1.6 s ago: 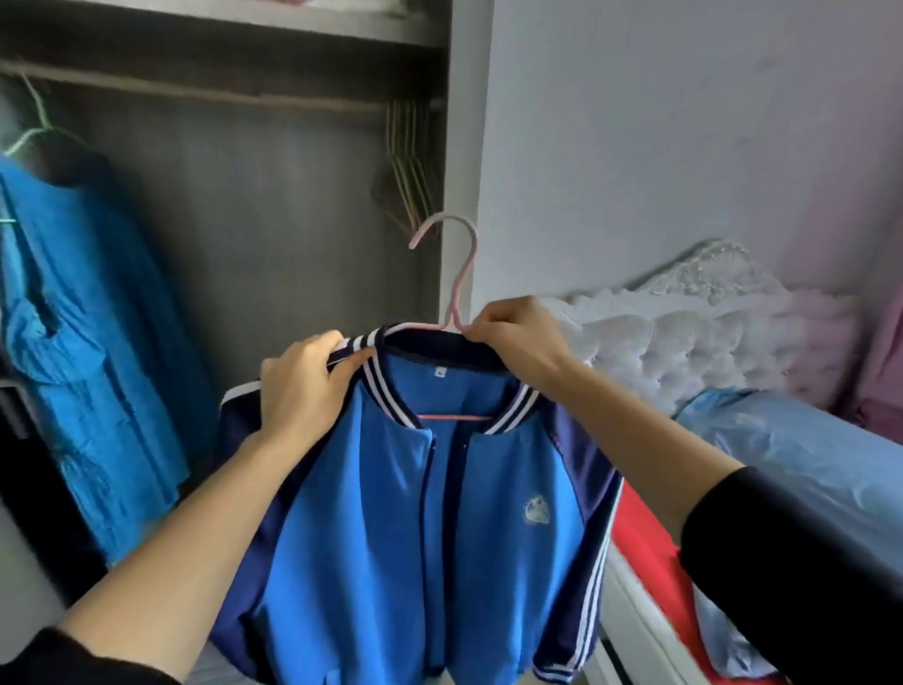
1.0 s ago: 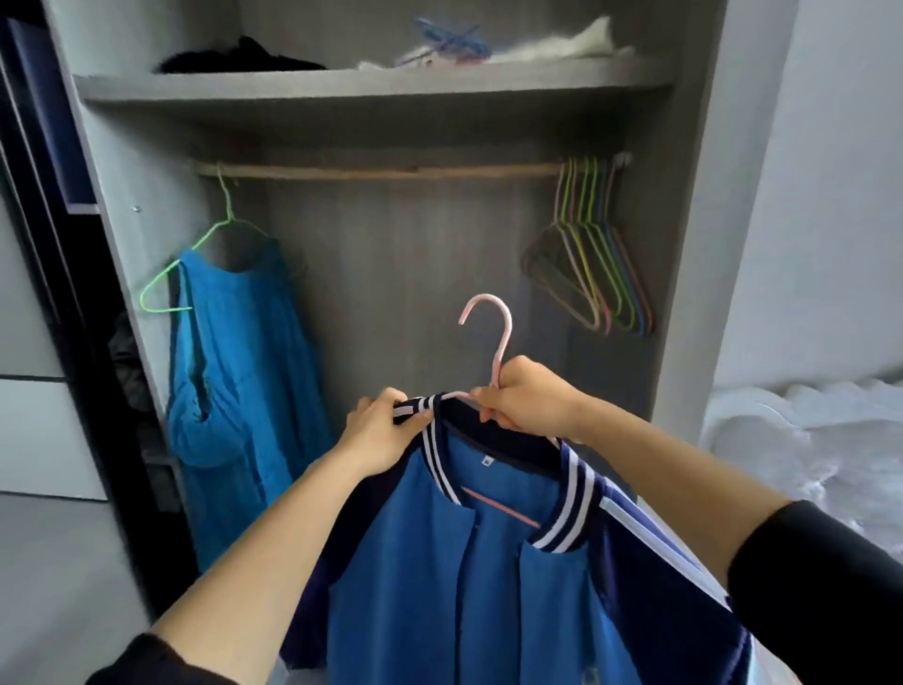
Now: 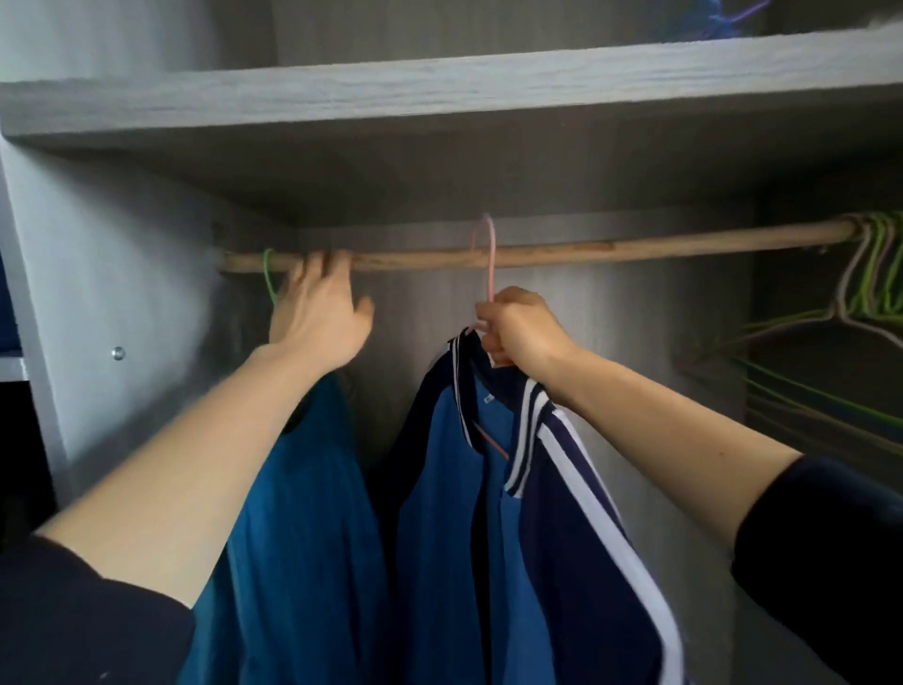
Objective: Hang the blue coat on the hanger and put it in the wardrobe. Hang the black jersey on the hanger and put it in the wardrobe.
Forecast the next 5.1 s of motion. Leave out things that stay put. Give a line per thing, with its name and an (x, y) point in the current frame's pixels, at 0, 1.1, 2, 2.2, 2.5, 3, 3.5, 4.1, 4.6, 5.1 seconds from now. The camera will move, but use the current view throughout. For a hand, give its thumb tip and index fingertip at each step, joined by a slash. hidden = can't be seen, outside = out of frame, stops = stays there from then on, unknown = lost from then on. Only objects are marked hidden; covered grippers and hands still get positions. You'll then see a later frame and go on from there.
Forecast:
blue jacket with navy sleeves: (508, 530) (336, 521) (412, 414) (412, 414) (412, 414) (412, 414) (412, 414) hidden hidden hidden
pink hanger: (490, 325) (341, 347) hidden hidden hidden hidden hidden hidden hidden hidden
pink hanger: (838, 322) (838, 322) (838, 322) (840, 354) (828, 356) (798, 366) outside hidden hidden hidden
left hand: (362, 294)/(342, 255) (335, 268)/(329, 244) (657, 262)/(645, 233) (656, 267)/(641, 234) (652, 268)/(641, 233) (656, 277)/(646, 224) outside unknown
right hand: (481, 315)/(481, 314) (392, 336)/(393, 325) (823, 326)/(834, 297) (857, 323)/(845, 298) (835, 321)/(844, 302) (769, 308)/(780, 324) outside unknown

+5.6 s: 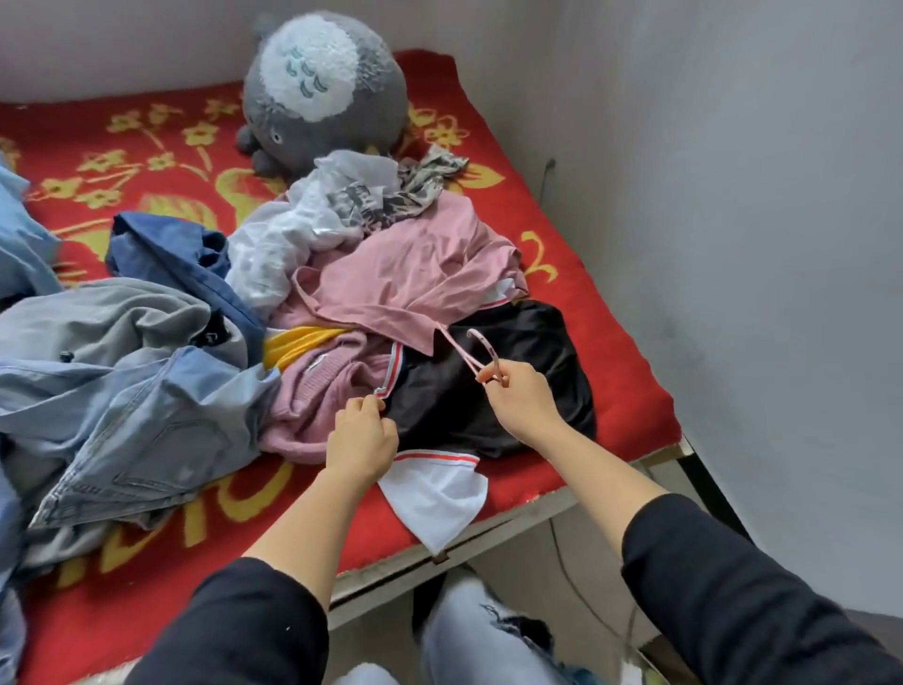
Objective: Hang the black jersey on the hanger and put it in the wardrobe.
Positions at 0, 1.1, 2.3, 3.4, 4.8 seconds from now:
pink hanger: (487, 370) (468, 405) (590, 294) (554, 92) (504, 78)
black number 23 jersey: (487, 395) (488, 380) (520, 328) (425, 275) (434, 260)
left hand: (382, 418)/(378, 405) (409, 377)/(401, 379) (434, 254)/(450, 264) (390, 52)/(395, 92) (223, 95)/(202, 93)
right hand: (493, 383)/(472, 382) (420, 396)/(426, 408) (580, 266)/(582, 267) outside (506, 48)/(540, 76)

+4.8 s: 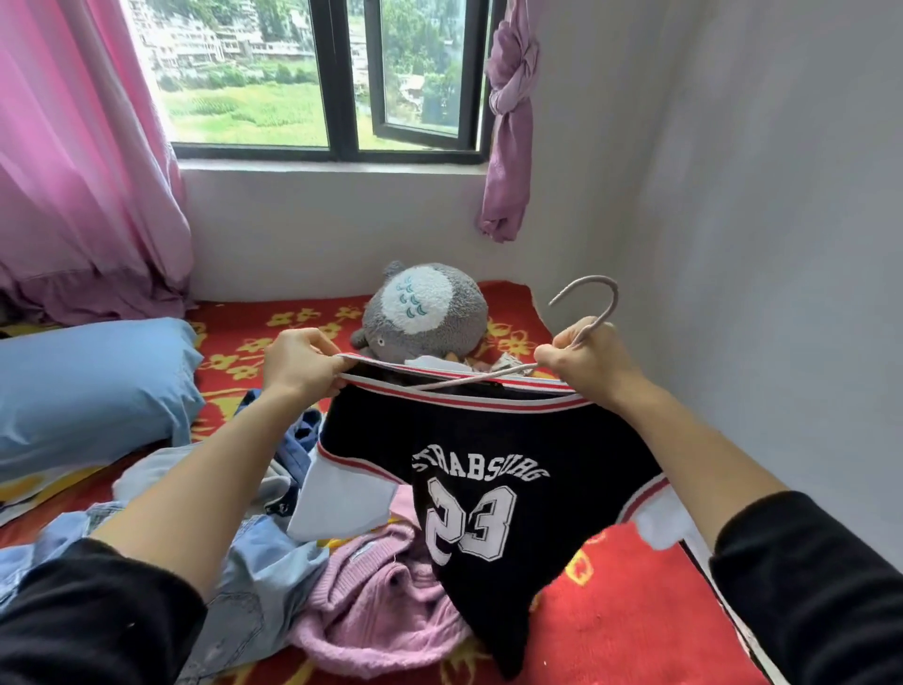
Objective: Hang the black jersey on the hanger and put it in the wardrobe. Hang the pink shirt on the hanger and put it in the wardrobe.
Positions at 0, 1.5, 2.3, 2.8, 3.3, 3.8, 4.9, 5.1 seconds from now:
pink hanger: (543, 367) (216, 89) hidden hidden hidden hidden hidden hidden
black number 23 jersey: (480, 487) (300, 433) hidden hidden hidden hidden hidden hidden
left hand: (351, 362)/(339, 363) outside unknown
right hand: (543, 353)/(567, 377) (249, 85)/(279, 114) unknown

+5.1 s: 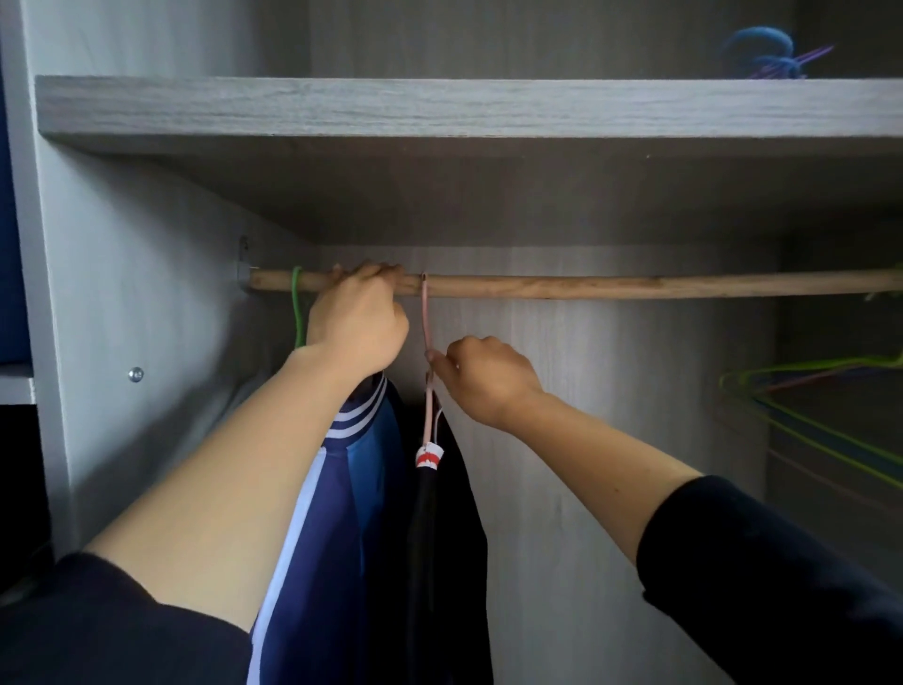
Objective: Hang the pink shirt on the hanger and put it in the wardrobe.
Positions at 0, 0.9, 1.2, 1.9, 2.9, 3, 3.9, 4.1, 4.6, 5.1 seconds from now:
pink hanger: (429, 381) (623, 382) (623, 382) (623, 382) hidden hidden hidden hidden hidden hidden
black number 23 jersey: (440, 558) (618, 444) (618, 444) (618, 444) hidden hidden hidden hidden hidden hidden
green hanger: (818, 395) (818, 395) (877, 411) (860, 446) hidden hidden hidden hidden hidden hidden
left hand: (387, 294)/(397, 262) (748, 298)/(736, 268) (738, 291)/(725, 275) (752, 311)/(733, 259) unknown
right hand: (430, 349)/(461, 381) (871, 377)/(880, 354) outside (887, 368)/(900, 379) unknown

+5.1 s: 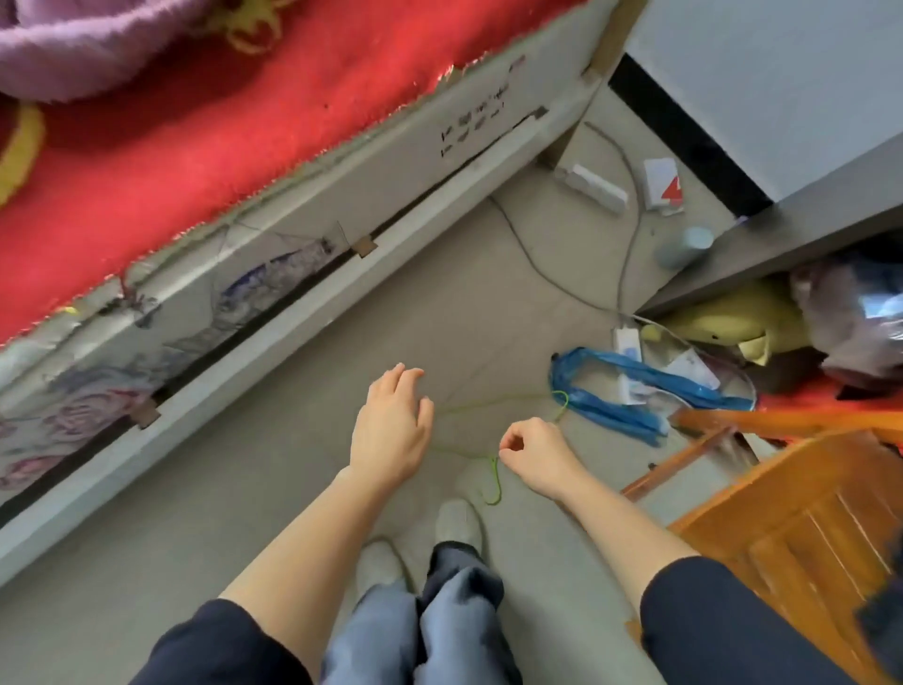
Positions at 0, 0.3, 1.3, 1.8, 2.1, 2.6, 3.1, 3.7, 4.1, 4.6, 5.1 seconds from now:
green hanger: (491, 431) (490, 434) (455, 348) outside outside outside outside hidden hidden hidden hidden
left hand: (420, 394)/(416, 368) (419, 426)/(416, 407) (276, 318)/(282, 331) outside outside outside outside outside unknown
right hand: (504, 451)/(497, 458) (489, 462)/(490, 458) (427, 336)/(412, 350) outside outside outside outside unknown

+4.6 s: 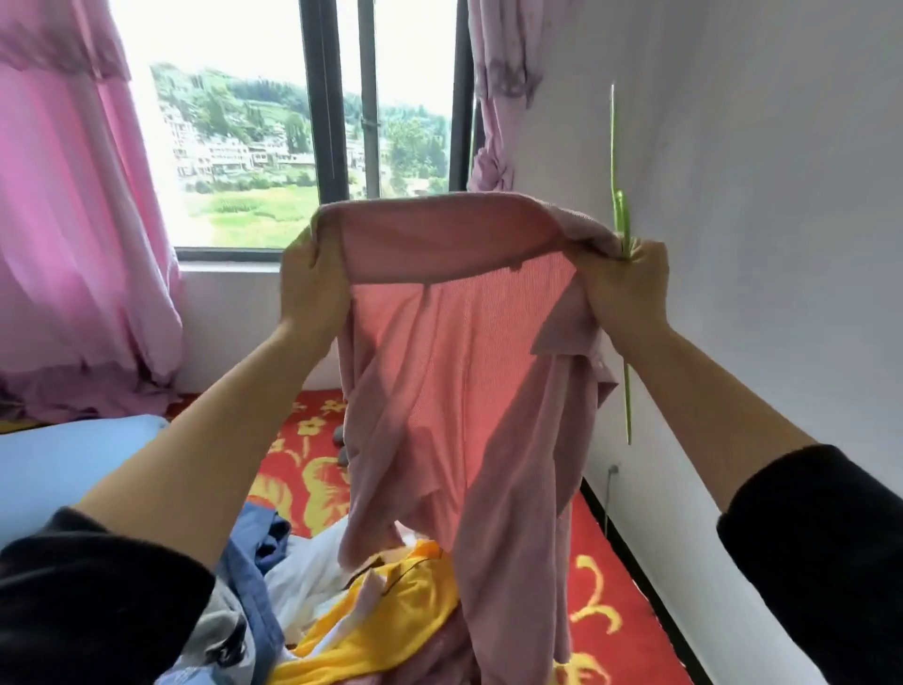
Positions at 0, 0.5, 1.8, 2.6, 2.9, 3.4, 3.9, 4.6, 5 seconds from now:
green hanger: (622, 254) (583, 344) (527, 386) (501, 451) (555, 320) (582, 307) (544, 460) (490, 554) (452, 570)
pink button-up shirt: (473, 403) (432, 464) (460, 552) (413, 505) (426, 406) (445, 464) (391, 626) (369, 660) (379, 648)
left hand: (328, 211)/(348, 253) (349, 261)/(360, 297) (492, 449)/(484, 469) (423, 289)/(393, 343) (386, 281)/(349, 248) (332, 350)/(333, 350) (371, 450)/(371, 454) (342, 472)/(350, 474) (359, 497)/(372, 487)
right hand: (561, 242)/(574, 269) (523, 346)/(551, 350) (520, 391)/(486, 383) (440, 418)/(440, 426) (530, 254)/(515, 246) (554, 265)/(542, 284) (518, 416)/(506, 414) (465, 524)/(454, 522) (429, 510)/(442, 496)

